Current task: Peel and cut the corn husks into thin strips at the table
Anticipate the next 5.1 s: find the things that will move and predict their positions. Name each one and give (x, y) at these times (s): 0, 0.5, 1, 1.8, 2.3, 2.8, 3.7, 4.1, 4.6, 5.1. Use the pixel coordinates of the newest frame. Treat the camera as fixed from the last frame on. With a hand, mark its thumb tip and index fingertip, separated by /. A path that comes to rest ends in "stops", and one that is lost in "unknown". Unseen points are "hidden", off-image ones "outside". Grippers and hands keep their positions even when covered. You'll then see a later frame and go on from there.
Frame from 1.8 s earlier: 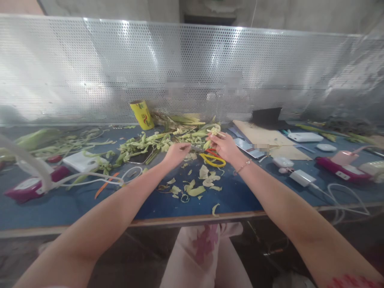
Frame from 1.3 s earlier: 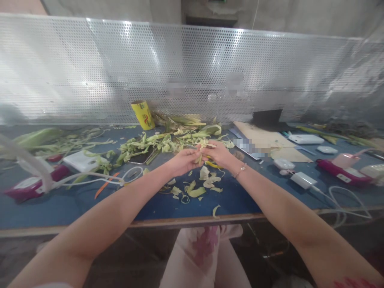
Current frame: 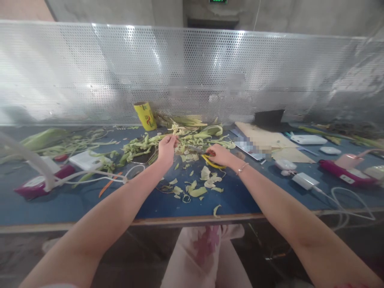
pale green corn husk bundle: (175, 130) (182, 133) (187, 137) (188, 141) (184, 145) (191, 146) (193, 148) (197, 145) stops
scissors with yellow and red handles: (209, 158) (215, 143) (215, 147) (225, 148) stops
left hand: (175, 136)/(178, 139) (181, 138)/(182, 139) (186, 141)/(185, 144) (186, 143)/(186, 141) (180, 144)/(180, 143) (188, 147)/(189, 145) (191, 147)/(189, 148) (198, 150)/(195, 150) stops
right hand: (209, 157)/(206, 154) (216, 146)/(214, 141) (217, 147)/(215, 143) (202, 157)/(201, 158) (207, 141)/(208, 144) (204, 140)/(202, 144) (198, 147)/(196, 152) (199, 147)/(200, 152) stops

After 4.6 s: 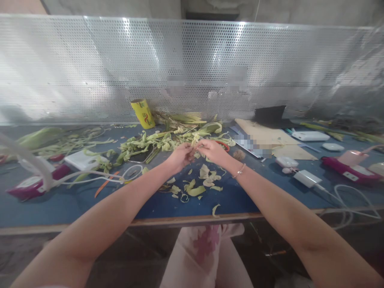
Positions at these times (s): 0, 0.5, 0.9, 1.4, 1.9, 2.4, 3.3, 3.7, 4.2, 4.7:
left hand: (195, 149)/(192, 148) (194, 147)/(191, 148) (196, 149)/(194, 149) (195, 146)/(193, 149) (194, 139)/(190, 149) (193, 138)/(192, 150) (192, 144)/(183, 155) (195, 149)/(184, 156) (195, 149)/(188, 156) (195, 145)/(194, 152)
right hand: (197, 149)/(197, 151) (197, 147)/(199, 153) (197, 144)/(200, 147) (197, 146)/(199, 153) (197, 149)/(205, 155) (196, 148)/(196, 152) (195, 149)/(193, 143) (194, 150)/(196, 146) (195, 150)/(197, 153) (199, 148)/(202, 149)

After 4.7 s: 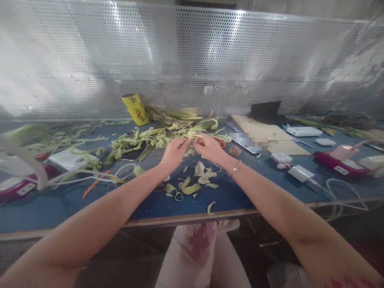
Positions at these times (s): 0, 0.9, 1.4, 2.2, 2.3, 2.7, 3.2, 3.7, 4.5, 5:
right hand: (194, 145)/(197, 146) (193, 147)/(193, 137) (196, 151)/(191, 142) (196, 142)/(195, 145) (195, 146)/(196, 149) (195, 145)/(194, 143) (194, 142)/(192, 143) (195, 142)/(195, 145) stops

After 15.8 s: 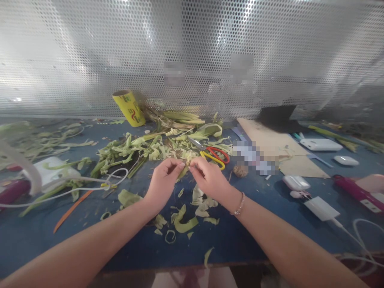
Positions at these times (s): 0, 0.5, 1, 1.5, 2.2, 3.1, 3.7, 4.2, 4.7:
pale green corn husk bundle: (186, 163) (185, 163) (186, 164) (185, 166) (182, 168) (188, 168) (187, 162) (185, 161) (179, 153)
left hand: (184, 163)/(183, 168) (185, 162)/(182, 167) (186, 164)/(184, 171) (184, 166)/(176, 177) (184, 162)/(184, 167) (190, 164)/(186, 168) (188, 165)/(185, 166) (189, 166)/(186, 167) (180, 159)/(180, 159)

